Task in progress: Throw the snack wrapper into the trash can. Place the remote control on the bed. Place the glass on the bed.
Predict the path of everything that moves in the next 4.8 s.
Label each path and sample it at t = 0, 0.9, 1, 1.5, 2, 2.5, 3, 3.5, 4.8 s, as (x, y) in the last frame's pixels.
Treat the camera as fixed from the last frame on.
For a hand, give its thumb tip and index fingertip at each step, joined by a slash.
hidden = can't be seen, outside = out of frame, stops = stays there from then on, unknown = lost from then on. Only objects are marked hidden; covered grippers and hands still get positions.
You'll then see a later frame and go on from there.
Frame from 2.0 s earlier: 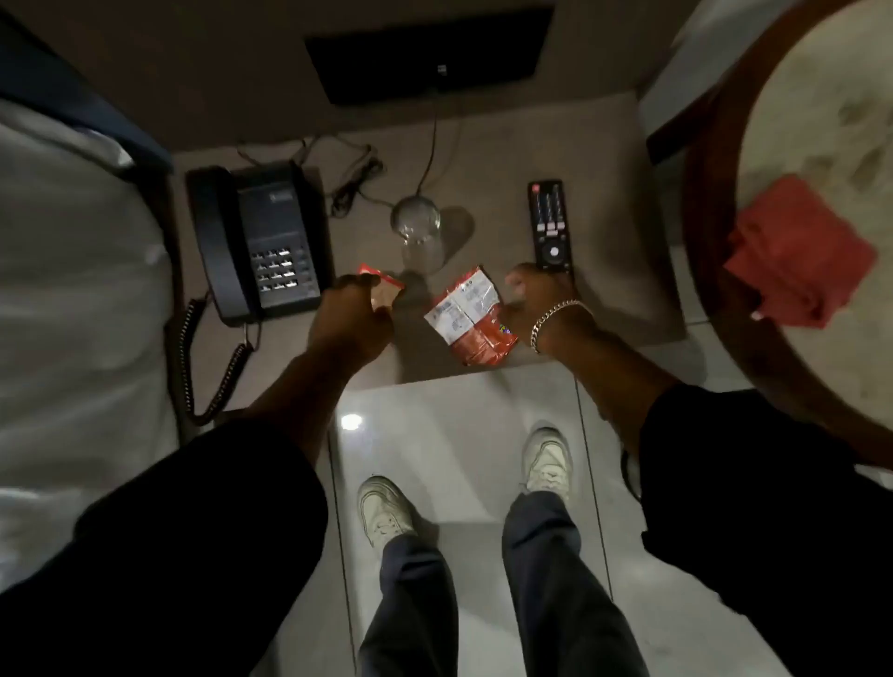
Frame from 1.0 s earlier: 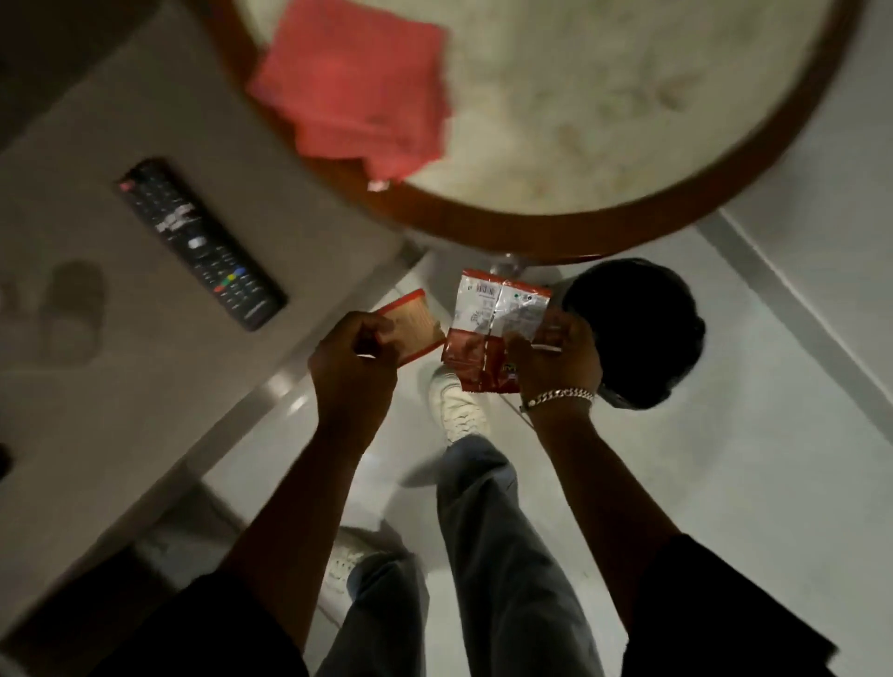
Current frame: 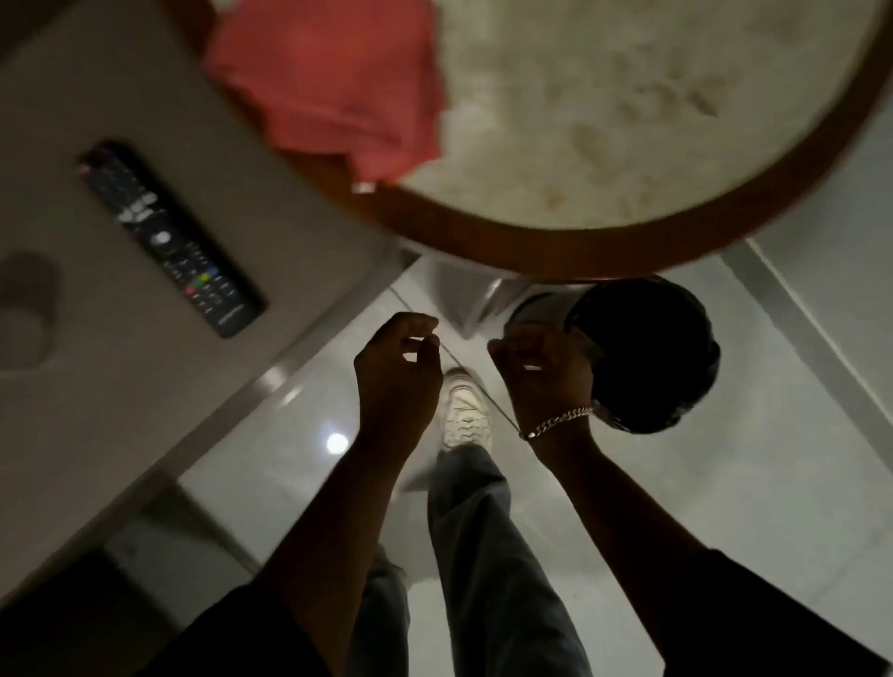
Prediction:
black remote control: (170, 237) (26, 260) outside outside outside outside stops
left hand: (427, 335)/(434, 323) (50, 346)/outside outside outside outside outside outside outside unknown
right hand: (492, 346)/(506, 335) (83, 324)/(29, 271) outside outside outside outside outside outside outside

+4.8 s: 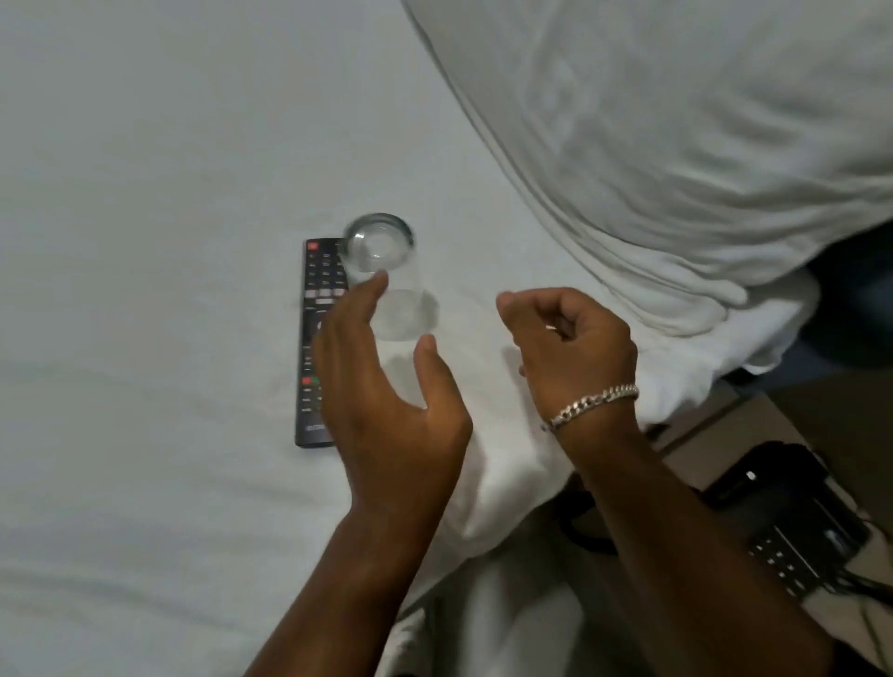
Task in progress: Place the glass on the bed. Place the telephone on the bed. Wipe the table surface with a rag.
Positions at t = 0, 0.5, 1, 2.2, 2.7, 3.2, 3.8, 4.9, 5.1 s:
black corded telephone: (788, 519) (788, 519) (809, 543) (558, 325) hidden hidden hidden hidden hidden
left hand: (421, 343)/(382, 288) (743, 523)/(725, 467) (782, 563)/(773, 492) (656, 448)/(619, 378) outside outside outside outside outside
right hand: (501, 292)/(509, 307) (795, 565)/(815, 551) (792, 590)/(864, 553) (703, 442)/(718, 418) outside outside outside outside outside

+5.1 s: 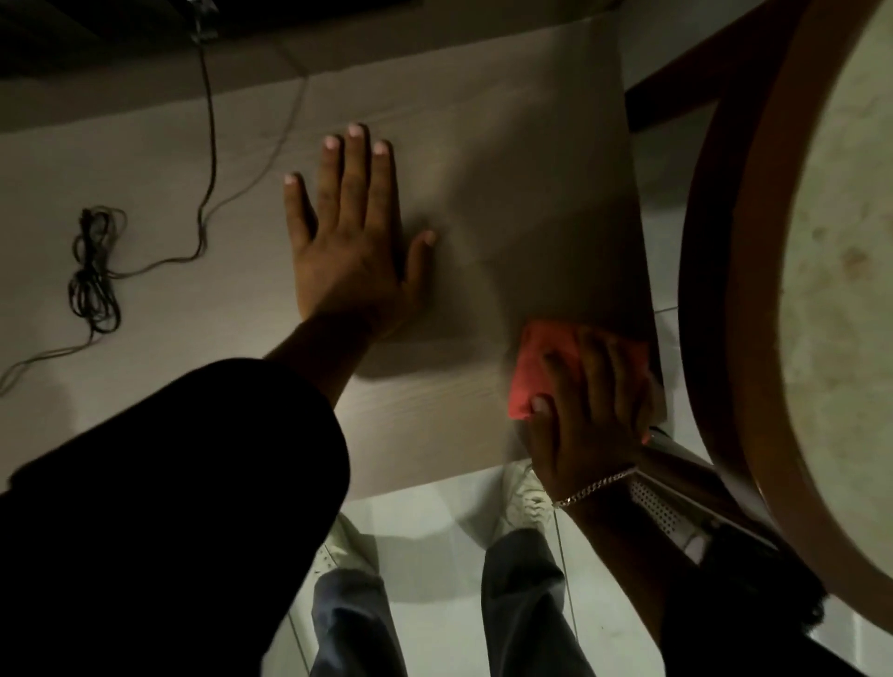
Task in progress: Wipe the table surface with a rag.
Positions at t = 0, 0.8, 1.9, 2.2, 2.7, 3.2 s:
red cleaning rag: (575, 371) (488, 216) outside outside outside outside
left hand: (428, 227)/(373, 140) (402, 224)/(356, 141) (5, 371)/outside outside outside (44, 283)/outside
right hand: (536, 387)/(549, 340) (458, 242)/(463, 187) outside outside outside (159, 266)/(136, 187)

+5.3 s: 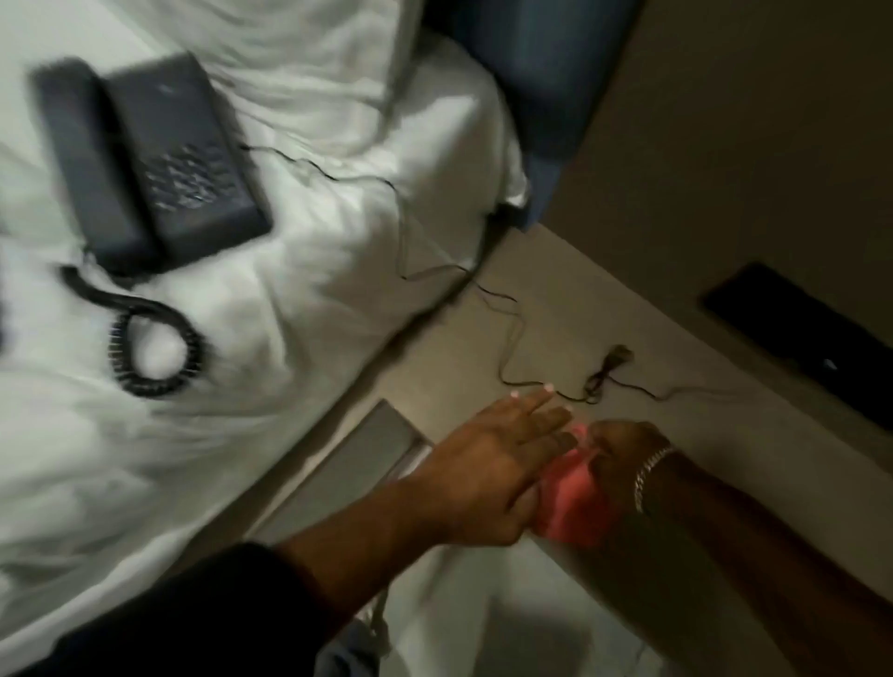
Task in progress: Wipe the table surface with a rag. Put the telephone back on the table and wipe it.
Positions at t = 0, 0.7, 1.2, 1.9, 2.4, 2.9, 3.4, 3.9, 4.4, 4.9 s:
black corded telephone: (147, 165) (132, 146) (440, 312) (566, 338) (560, 330) stops
red cleaning rag: (575, 491) (581, 475) (586, 463) (586, 463) (619, 424) (585, 296) (583, 292) (562, 305) (529, 298) (484, 393)
left hand: (536, 480)/(570, 426) (159, 213)/(108, 164) (390, 371)/(365, 270) (529, 370)/(522, 312) (515, 386)/(492, 319) (516, 376)/(496, 317) (509, 383)/(490, 326) (500, 381)/(488, 325) (503, 374)/(490, 337) (474, 380)/(466, 320)
right hand: (587, 450)/(582, 449) (250, 194)/(248, 180) (464, 412)/(498, 373) (575, 404)/(597, 380) (603, 441)/(613, 418) (562, 326)/(589, 299) (576, 304)/(604, 280) (561, 314)/(582, 283) (501, 328)/(523, 299) (481, 429)/(473, 393)

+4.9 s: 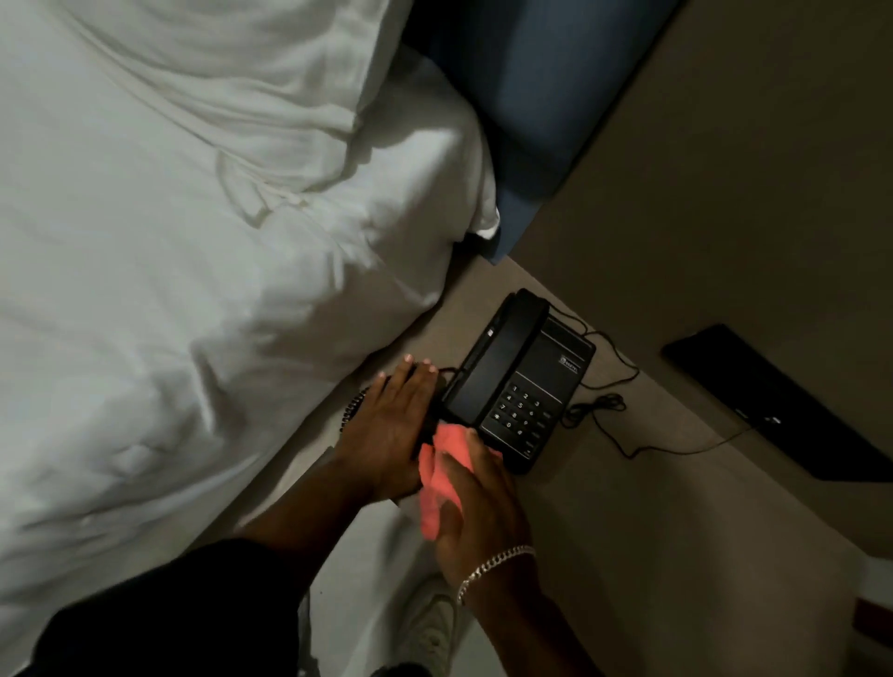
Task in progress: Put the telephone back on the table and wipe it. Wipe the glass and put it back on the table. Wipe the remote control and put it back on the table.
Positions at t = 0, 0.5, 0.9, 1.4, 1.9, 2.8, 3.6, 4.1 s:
clear drinking glass: outside outside outside (176, 324) (590, 513) (698, 529) hidden hidden
red cleaning rag: (451, 475) outside outside outside outside outside outside outside
left hand: (433, 433)/(425, 363) outside outside (17, 238)/(124, 229) (614, 399)/(645, 456) (770, 540)/(716, 478) (652, 480)/(631, 422) outside
right hand: (443, 499)/(433, 450) (44, 320)/(29, 211) outside (158, 237)/(130, 212) (720, 518)/(717, 521) (782, 624)/(721, 585) (737, 557)/(723, 553) (62, 179)/outside

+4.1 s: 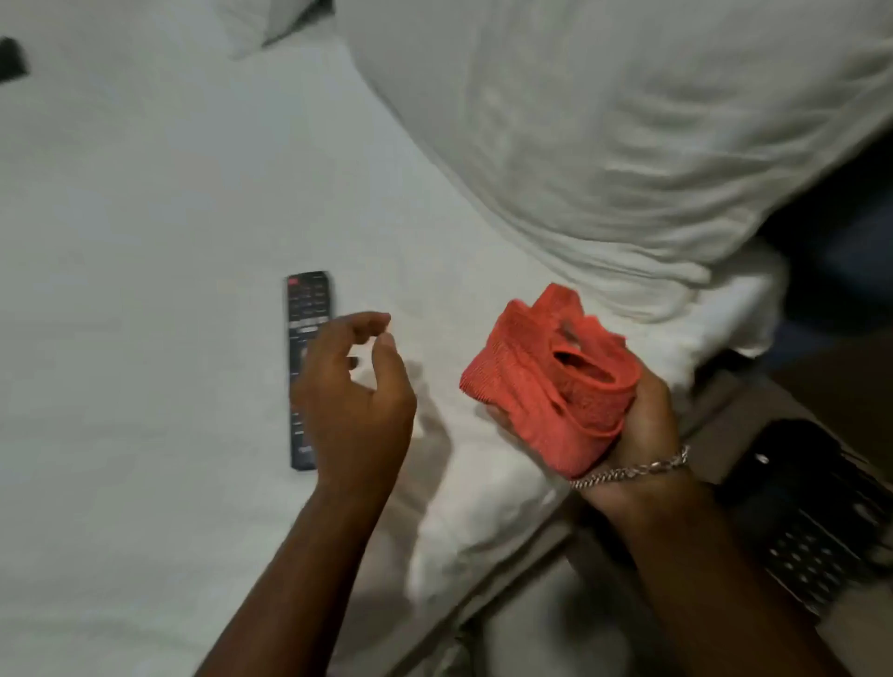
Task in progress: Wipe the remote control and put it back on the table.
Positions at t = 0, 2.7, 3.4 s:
black remote control: (304, 360) outside outside
red cleaning rag: (554, 380) outside outside
left hand: (378, 339)/(382, 320) outside outside
right hand: (588, 333)/(548, 316) outside outside

